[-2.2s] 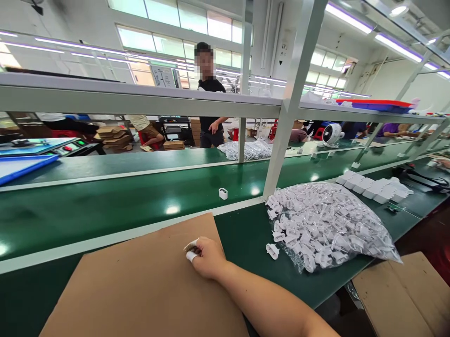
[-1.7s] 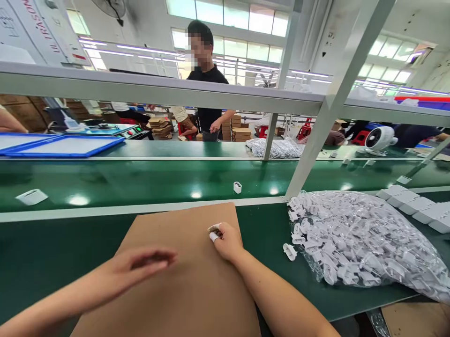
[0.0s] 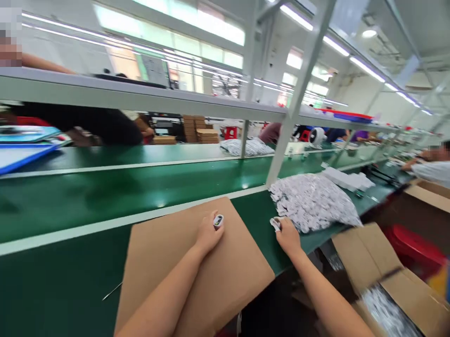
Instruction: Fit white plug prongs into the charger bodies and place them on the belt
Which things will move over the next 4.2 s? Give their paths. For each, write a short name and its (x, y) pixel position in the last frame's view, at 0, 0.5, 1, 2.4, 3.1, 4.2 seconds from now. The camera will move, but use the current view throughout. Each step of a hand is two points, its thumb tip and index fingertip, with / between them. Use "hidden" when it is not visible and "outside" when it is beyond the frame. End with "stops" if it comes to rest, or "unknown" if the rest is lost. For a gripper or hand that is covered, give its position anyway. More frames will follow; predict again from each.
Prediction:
white plug prong cap: (275, 224) (226, 205) (228, 208) (218, 215) stops
right hand: (279, 228)/(273, 219) (223, 212)/(227, 205) (224, 208)/(228, 202) (220, 217)/(216, 211) stops

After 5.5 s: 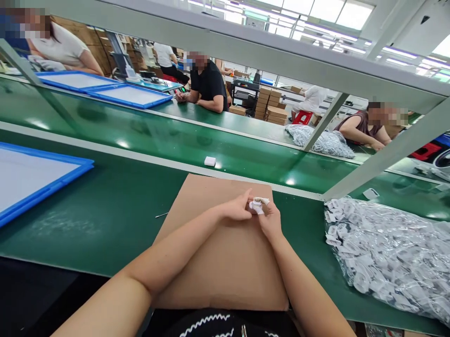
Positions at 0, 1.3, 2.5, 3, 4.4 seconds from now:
white charger body: (255, 206) (272, 217) (279, 224) (231, 165) (179, 153)
white plug prong cap: (259, 203) (278, 213) (287, 216) (230, 159) (176, 149)
white charger body: (210, 161) (210, 161) (210, 161) (210, 161) (255, 214)
left hand: (248, 209)/(252, 188) (259, 212)/(260, 200) (254, 212)/(254, 203) (228, 163)/(223, 158) (255, 220)/(253, 214)
right hand: (256, 205)/(254, 199) (262, 206)/(261, 200) (265, 204)/(264, 199) (307, 213)/(309, 205) (264, 204)/(263, 202)

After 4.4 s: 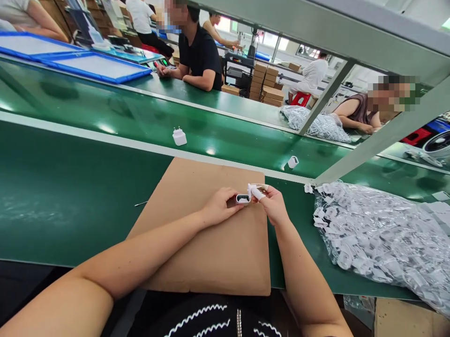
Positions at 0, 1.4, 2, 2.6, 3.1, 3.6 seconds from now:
white charger body: (243, 199) (235, 204) (231, 202) (230, 202) (228, 201) (230, 204)
white plug prong cap: (252, 190) (240, 185) (229, 193) (226, 193) (223, 193) (234, 202)
left hand: (244, 205)/(243, 200) (242, 218)/(242, 201) (242, 212)/(239, 209) stops
right hand: (252, 189)/(252, 187) (249, 190)/(250, 189) (242, 204)/(235, 200) (245, 206)/(237, 201) (246, 207)/(238, 203) (243, 205)/(240, 202)

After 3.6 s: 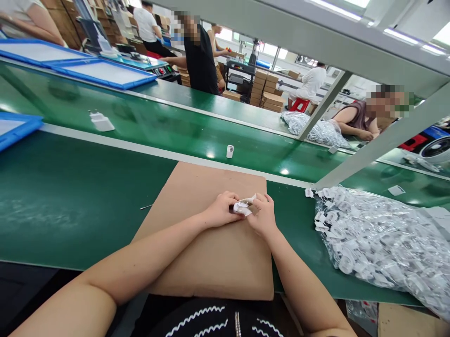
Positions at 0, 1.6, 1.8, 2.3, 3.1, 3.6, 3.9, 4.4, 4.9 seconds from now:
white charger body: (236, 208) (227, 148) (187, 141) stops
white plug prong cap: (242, 206) (226, 142) (185, 135) stops
white charger body: (230, 151) (223, 153) (249, 201) (245, 205) (239, 203) stops
white plug prong cap: hidden (271, 188) (262, 192) (254, 197) (252, 200) (245, 203) stops
left hand: (245, 217)/(240, 214) (219, 156)/(216, 152) (246, 203)/(246, 198) (247, 212)/(248, 205) (248, 221)/(245, 199) (249, 220)/(242, 208) (248, 216)/(243, 211) stops
right hand: (246, 209)/(243, 206) (274, 187)/(270, 186) (273, 186)/(262, 189) (254, 201)/(254, 192) (253, 200)/(254, 193) (247, 205)/(245, 196) (246, 205)/(243, 196) (246, 208)/(241, 202) (246, 202)/(242, 198)

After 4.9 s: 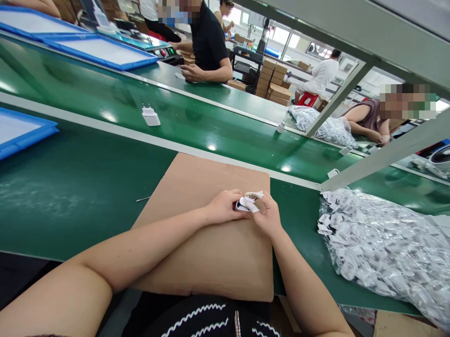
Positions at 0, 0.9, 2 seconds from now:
white charger body: (240, 206) (239, 205) (240, 162)
white plug prong cap: (245, 201) (244, 204) (245, 161)
left hand: (251, 216)/(244, 210) (247, 214)/(243, 211) (249, 168)/(243, 165)
right hand: (249, 201)/(245, 197) (250, 208)/(244, 205) (252, 191)/(255, 183)

